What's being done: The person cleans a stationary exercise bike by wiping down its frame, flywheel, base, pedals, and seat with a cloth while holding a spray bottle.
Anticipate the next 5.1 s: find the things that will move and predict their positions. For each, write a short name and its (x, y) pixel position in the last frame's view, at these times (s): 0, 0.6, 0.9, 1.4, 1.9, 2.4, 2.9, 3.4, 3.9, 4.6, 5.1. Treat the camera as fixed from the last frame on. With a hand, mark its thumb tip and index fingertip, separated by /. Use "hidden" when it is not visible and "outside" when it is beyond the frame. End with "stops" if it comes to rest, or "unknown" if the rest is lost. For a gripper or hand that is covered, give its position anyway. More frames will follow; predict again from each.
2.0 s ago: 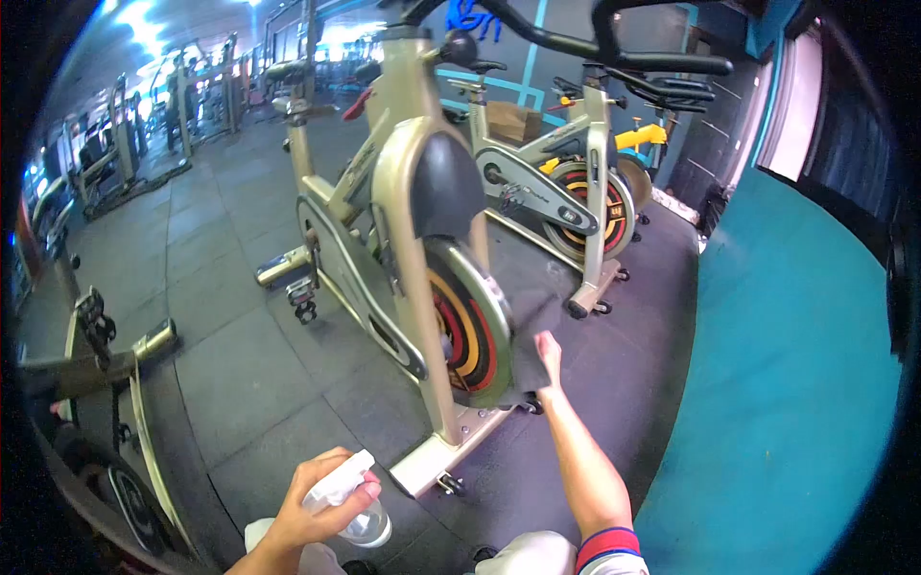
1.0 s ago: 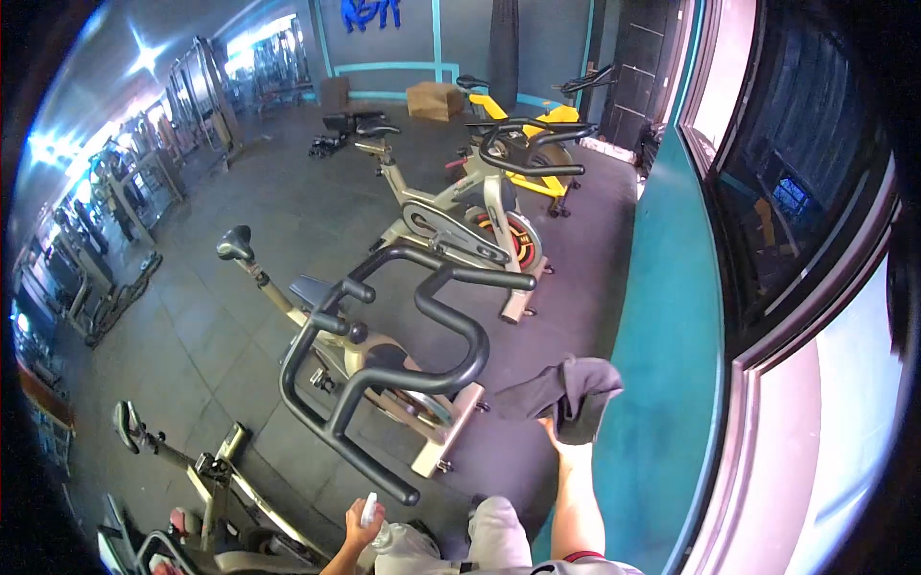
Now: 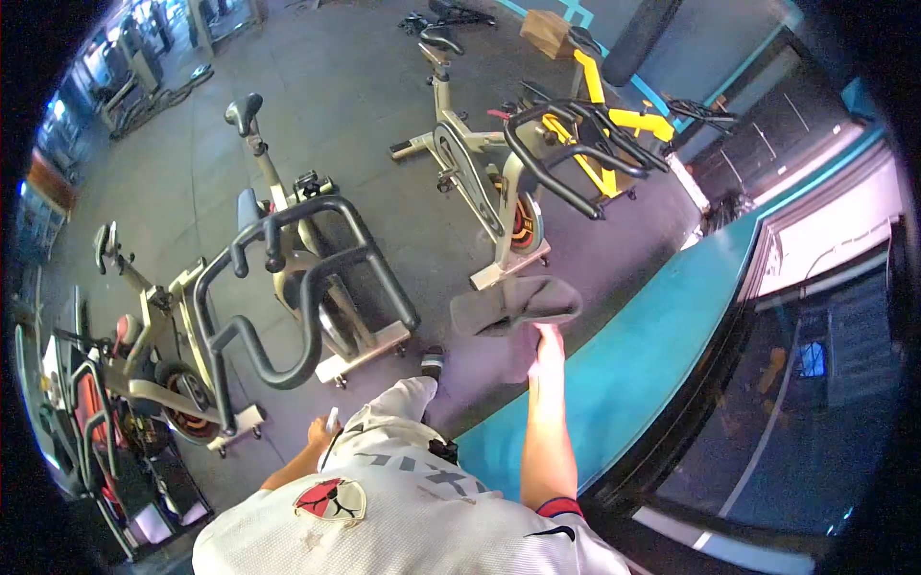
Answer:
clear spray bottle with white trigger: (332, 423) (384, 334) (412, 290) (394, 279) (378, 258) (350, 285) (388, 320) (393, 313) (392, 317) (398, 322) (400, 279)
dark gray cloth: (515, 306) (487, 220) (458, 238) (417, 250) (381, 235) (320, 224) (318, 261) (310, 250) (296, 224) (298, 222) (364, 237)
left hand: (340, 427)/(336, 422) (419, 354)/(417, 349) (422, 286)/(418, 282) (399, 269)/(401, 278) (369, 251)/(366, 256) (339, 271)/(336, 279) (381, 316)/(380, 320) (391, 309)/(389, 313) (390, 313)/(387, 314) (396, 315)/(393, 317) (388, 266)/(390, 262)
right hand: (536, 324)/(532, 310) (480, 198)/(482, 186) (449, 214)/(449, 208) (420, 230)/(411, 233) (381, 225)/(370, 235) (321, 214)/(311, 220) (322, 283)/(315, 269) (313, 254)/(306, 246) (298, 228)/(294, 228) (304, 212)/(294, 217) (370, 207)/(357, 213)

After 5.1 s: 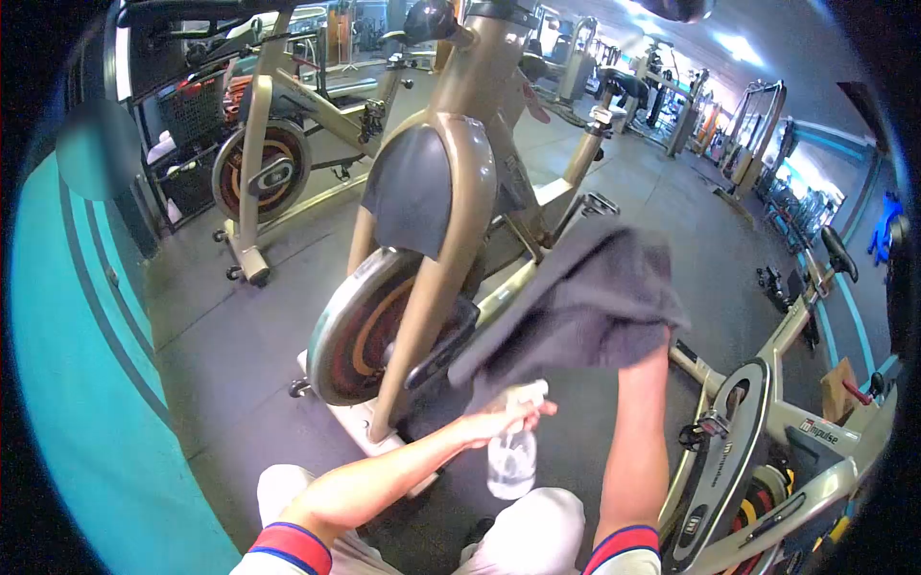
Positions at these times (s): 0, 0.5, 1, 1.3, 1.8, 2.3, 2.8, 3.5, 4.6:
clear spray bottle with white trigger: (514, 446) (516, 437) (471, 466) (455, 402) (429, 454) (409, 462) (376, 428) (350, 415) (341, 415)
dark gray cloth: (583, 305) (558, 365) (545, 392) (548, 384) (525, 194) (516, 74) (498, 185) (407, 354) (424, 238)
left hand: (535, 406)/(544, 407) (501, 387)/(513, 378) (510, 416)/(516, 414) (520, 416)/(517, 411) (444, 433)/(443, 394) (411, 441)/(420, 437) (374, 416)/(381, 415) (354, 391)/(356, 395) (370, 405)/(364, 400)
right hand: (657, 270)/(628, 252) (642, 340)/(613, 336) (645, 356)/(612, 348) (576, 375)/(549, 373) (500, 224)/(518, 176) (492, 72)/(513, 73) (473, 195)/(490, 174) (382, 362)/(409, 328) (420, 264)/(419, 202)

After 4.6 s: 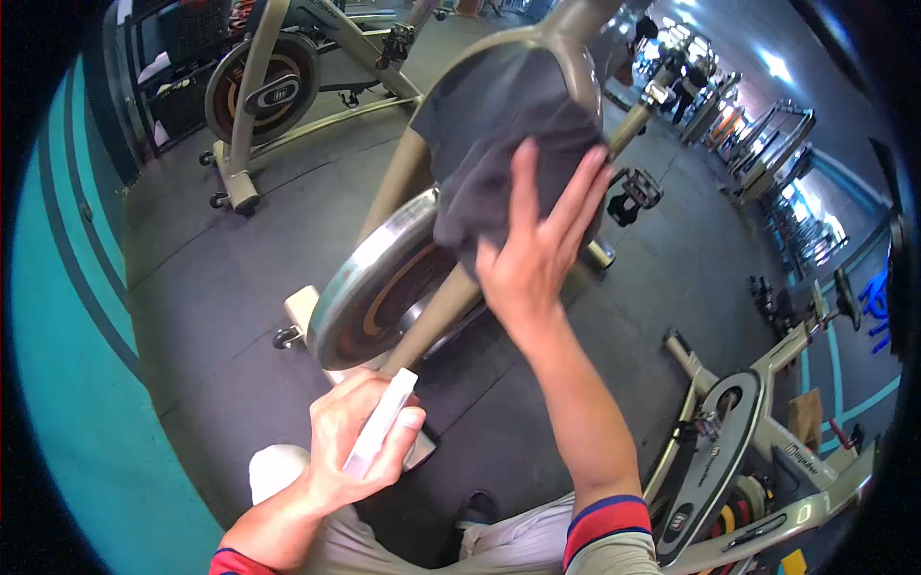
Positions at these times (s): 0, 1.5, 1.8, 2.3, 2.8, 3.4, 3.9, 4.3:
clear spray bottle with white trigger: (378, 424) (376, 421) (387, 418) (392, 420) (405, 416) (411, 402) (415, 402) (418, 409)
dark gray cloth: (511, 187) (494, 123) (509, 91) (515, 111) (574, 71) (638, 45) outside (577, 38)
left hand: (420, 411)/(411, 403) (418, 414)/(406, 405) (428, 413)/(414, 405) (433, 412)/(421, 404) (442, 408)/(432, 406) (447, 398)/(431, 395) (451, 400)/(436, 396) (455, 408)/(439, 401)
right hand: (488, 218)/(526, 139) (460, 168)/(452, 86) (486, 105)/(496, 21) (495, 148)/(544, 48) (593, 56)/(599, 46) (614, 23)/(618, 17) outside (560, 53)/(582, 25)

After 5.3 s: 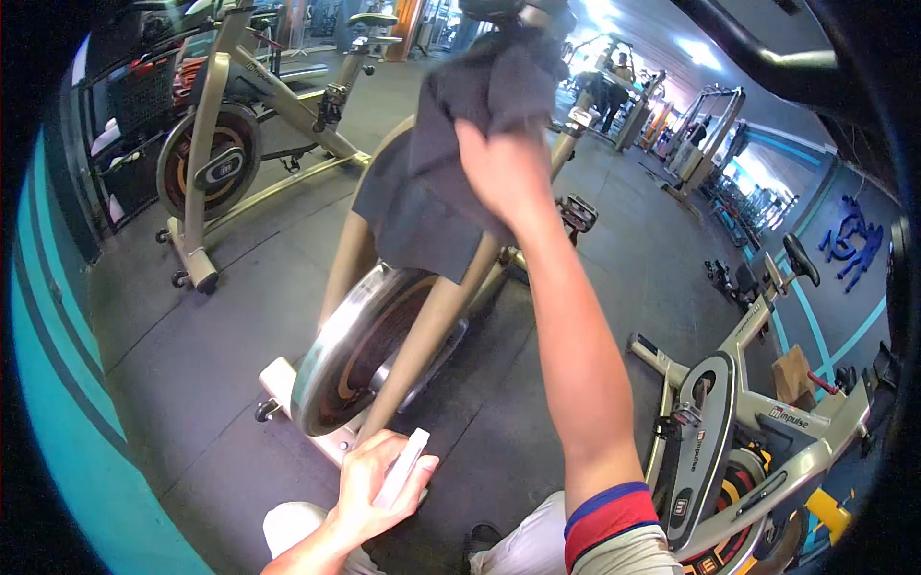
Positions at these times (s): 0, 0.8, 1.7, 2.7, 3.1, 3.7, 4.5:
clear spray bottle with white trigger: (400, 470) (397, 469) (399, 479) (394, 467) (391, 459) (380, 449) (381, 455)
dark gray cloth: (482, 122) (446, 209) (460, 243) (485, 226) (484, 77) (535, 94) (405, 369)
left hand: (433, 462)/(419, 462) (431, 459)/(416, 453) (434, 470)/(418, 457) (430, 459)/(414, 450) (424, 453)/(410, 446) (410, 442)/(400, 436) (388, 429)/(379, 440)
right hand: (449, 135)/(494, 86) (431, 229)/(505, 140) (442, 251)/(500, 184) (459, 229)/(489, 181) (494, 6)/(507, 1) (530, 52)/(533, 55) (391, 373)/(404, 346)

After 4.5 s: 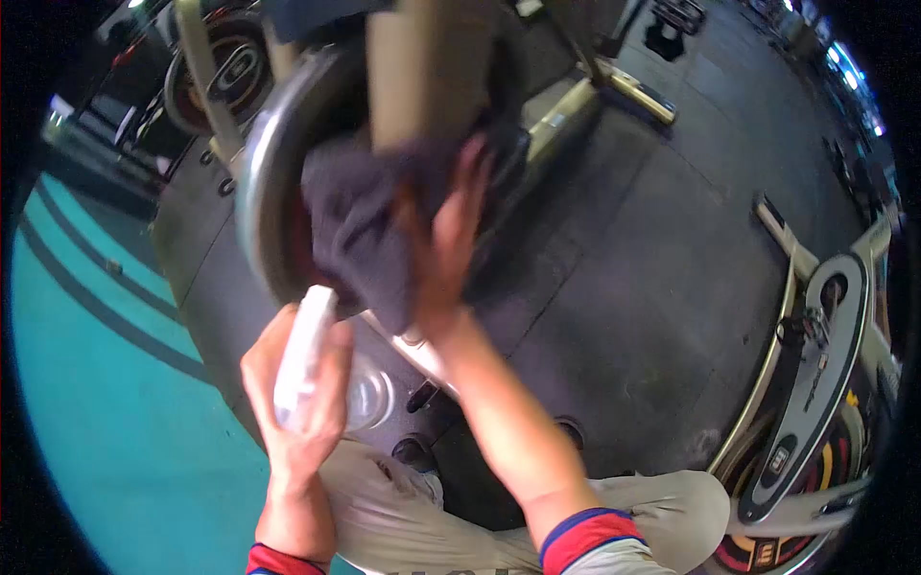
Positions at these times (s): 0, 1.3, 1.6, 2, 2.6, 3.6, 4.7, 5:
clear spray bottle with white trigger: (331, 374) (367, 386) (278, 445) (234, 433) (219, 389) (226, 355) (312, 443) (332, 458)
dark gray cloth: (389, 216) (501, 242) (435, 235) (394, 311) (400, 344) (390, 323) (442, 363) (458, 362)
left hand: (344, 328)/(333, 347) (391, 352)/(374, 355) (276, 400)/(275, 398) (218, 393)/(217, 368) (198, 349)/(212, 344) (207, 315)/(222, 312) (231, 412)/(259, 380) (270, 431)/(288, 402)
right hand: (371, 226)/(374, 176) (509, 218)/(486, 216) (383, 262)/(432, 217) (375, 333)/(403, 294) (372, 341)/(376, 317) (359, 334)/(364, 320) (445, 370)/(461, 342) (441, 381)/(438, 349)

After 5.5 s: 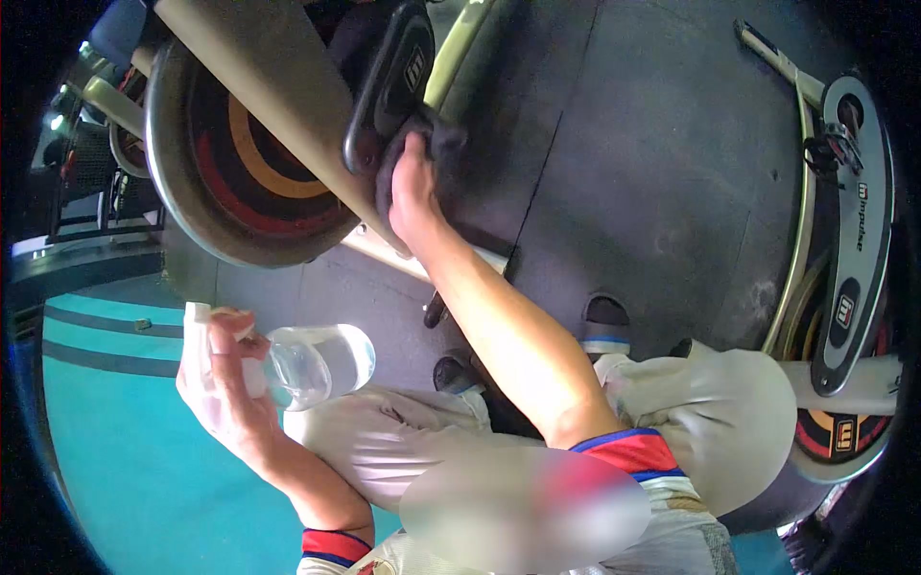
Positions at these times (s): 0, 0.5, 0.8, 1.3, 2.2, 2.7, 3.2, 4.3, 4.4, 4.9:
clear spray bottle with white trigger: (288, 367) (290, 337) (289, 300) (299, 291) (267, 334) (268, 361) (286, 390) outside (348, 3) (393, 307)
dark gray cloth: (420, 155) (452, 35) outside (424, 118) (397, 44) hidden hidden hidden hidden hidden
left hand: (213, 329)/(233, 314) (238, 285)/(258, 287) (250, 246)/(268, 257) (269, 230)/(281, 246) (231, 268)/(253, 284) (233, 290)/(242, 299) (233, 311)/(254, 306) unknown
right hand: (418, 145)/(407, 157) (426, 41)/(415, 51) (346, 39)/(355, 16) (446, 89)/(407, 85) (383, 42)/(402, 39) unknown

